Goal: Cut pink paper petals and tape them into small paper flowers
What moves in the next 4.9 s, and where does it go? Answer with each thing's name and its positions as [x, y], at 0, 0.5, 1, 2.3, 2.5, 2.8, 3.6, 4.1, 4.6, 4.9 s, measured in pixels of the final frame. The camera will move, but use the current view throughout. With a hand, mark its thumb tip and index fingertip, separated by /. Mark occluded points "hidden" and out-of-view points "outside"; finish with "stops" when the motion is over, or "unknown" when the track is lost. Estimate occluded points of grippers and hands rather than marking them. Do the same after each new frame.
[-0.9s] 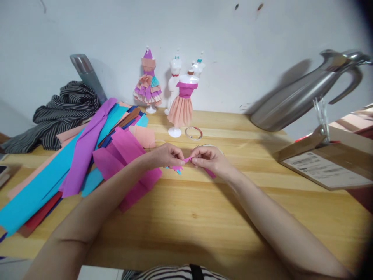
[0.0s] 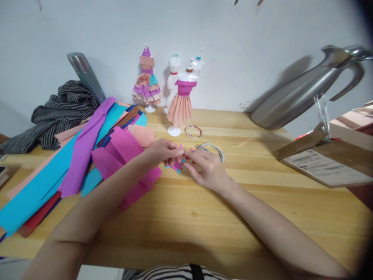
V-shaped pink paper petal piece: [182, 151] [183, 153] [176, 158] [175, 160] [175, 160] [175, 160] [176, 160] [185, 154] [187, 154] [180, 153]
left hand: [186, 153]/[180, 161] [181, 156]/[177, 162] [173, 157]/[168, 163] [172, 157]/[168, 163] [172, 157]/[168, 163] [170, 159]/[169, 164] [169, 163]/[166, 168] [183, 154]/[181, 156] [185, 156]/[181, 157] [176, 157]/[174, 155]
right hand: [186, 163]/[182, 158] [184, 157]/[187, 157] [182, 162]/[184, 165] [177, 163]/[179, 165] [178, 165]/[179, 167] [179, 165]/[181, 167] [180, 160]/[180, 161] [184, 157]/[185, 148] [184, 158]/[185, 144] [192, 150]/[190, 141]

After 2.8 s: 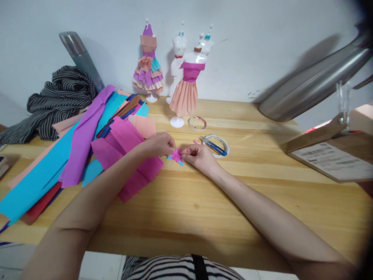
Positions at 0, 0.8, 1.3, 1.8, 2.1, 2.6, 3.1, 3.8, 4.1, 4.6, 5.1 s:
V-shaped pink paper petal piece: [178, 152] [178, 152] [188, 145] [190, 145] [183, 144] [181, 152] [178, 153] stops
left hand: [172, 151]/[171, 156] [171, 155]/[168, 160] [186, 145]/[184, 148] [188, 147]/[184, 148] [179, 148]/[177, 146] [176, 155]/[176, 151] [171, 154]/[171, 153] stops
right hand: [182, 157]/[183, 159] [182, 152]/[183, 153] [188, 149]/[188, 139] [187, 150]/[189, 135] [196, 142]/[194, 132] [185, 151]/[183, 152] [185, 156]/[180, 156] [187, 155]/[179, 157] stops

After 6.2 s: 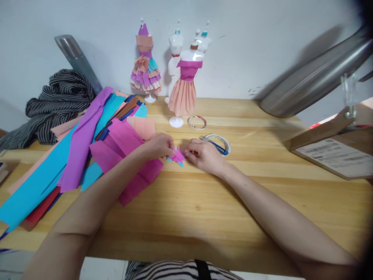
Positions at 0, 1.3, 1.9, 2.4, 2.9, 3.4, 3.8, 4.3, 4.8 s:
right hand: [188, 152]/[188, 158] [184, 152]/[185, 155] [187, 156]/[188, 160] [183, 155]/[181, 155] [179, 154]/[181, 156] [184, 154]/[183, 155] [186, 158]/[187, 162] [183, 156]/[187, 160] [183, 155]/[183, 159]

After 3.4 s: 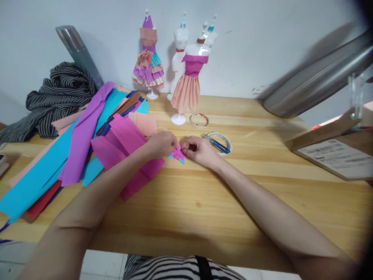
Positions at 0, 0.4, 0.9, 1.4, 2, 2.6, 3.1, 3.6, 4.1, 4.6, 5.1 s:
V-shaped pink paper petal piece: [179, 149] [179, 150] [180, 151] [180, 151] [180, 150] [180, 149] [180, 149] [181, 147] [189, 140] [190, 140] [188, 137]
left hand: [170, 147]/[175, 151] [173, 152]/[176, 152] [176, 149]/[177, 151] [177, 148]/[178, 150] [177, 146]/[179, 148] [175, 149]/[177, 149] [174, 151]/[177, 150] [174, 151]/[177, 150] [189, 148]/[188, 147] [191, 141]/[185, 147] [186, 135]/[185, 144]
right hand: [186, 151]/[185, 152] [188, 155]/[188, 159] [184, 153]/[189, 157] [185, 153]/[184, 156] [184, 149]/[182, 152] [184, 150]/[184, 154] [185, 149]/[184, 154] [185, 147]/[185, 150] [192, 141]/[192, 142] [194, 141]/[194, 142] [191, 140]/[195, 142]

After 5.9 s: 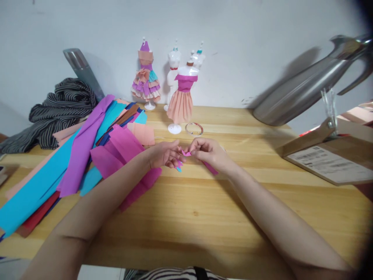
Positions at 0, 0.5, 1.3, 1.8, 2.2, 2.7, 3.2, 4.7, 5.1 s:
V-shaped pink paper petal piece: [186, 153] [178, 158] [177, 158] [177, 158] [177, 158] [177, 158] [177, 158] hidden hidden
left hand: [185, 143]/[184, 154] [174, 153]/[175, 155] [175, 154]/[177, 156] [176, 154]/[177, 156] [175, 154]/[177, 156] [175, 154]/[177, 156] [175, 154]/[177, 156] [169, 141]/[174, 141] [166, 156]/[171, 164]
right hand: [190, 154]/[193, 154] [184, 158]/[183, 160] [184, 160]/[183, 163] [184, 160]/[184, 164] [184, 160]/[184, 164] [184, 159]/[183, 163] [184, 158]/[182, 161] [188, 152]/[179, 153] [190, 150]/[180, 150]

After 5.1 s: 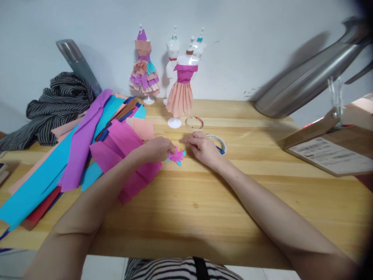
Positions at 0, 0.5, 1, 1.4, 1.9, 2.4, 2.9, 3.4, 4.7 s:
pink and blue paper flower: [177, 156] [175, 155] [175, 155] [174, 156] [173, 156] [173, 156] [170, 156] [197, 137] [186, 137]
left hand: [166, 151]/[171, 159] [166, 146]/[172, 149] [164, 147]/[165, 150] [165, 154]/[159, 153] [163, 143]/[161, 147] [164, 146]/[161, 149] [165, 147]/[162, 150] [172, 139]/[168, 145] [185, 139]/[184, 143]
right hand: [190, 144]/[180, 144] [184, 147]/[178, 146] [187, 152]/[180, 155] [185, 153]/[178, 154] [180, 154]/[182, 155] [179, 154]/[179, 157] [174, 157]/[173, 158] [191, 137]/[193, 140] [193, 138]/[189, 133]

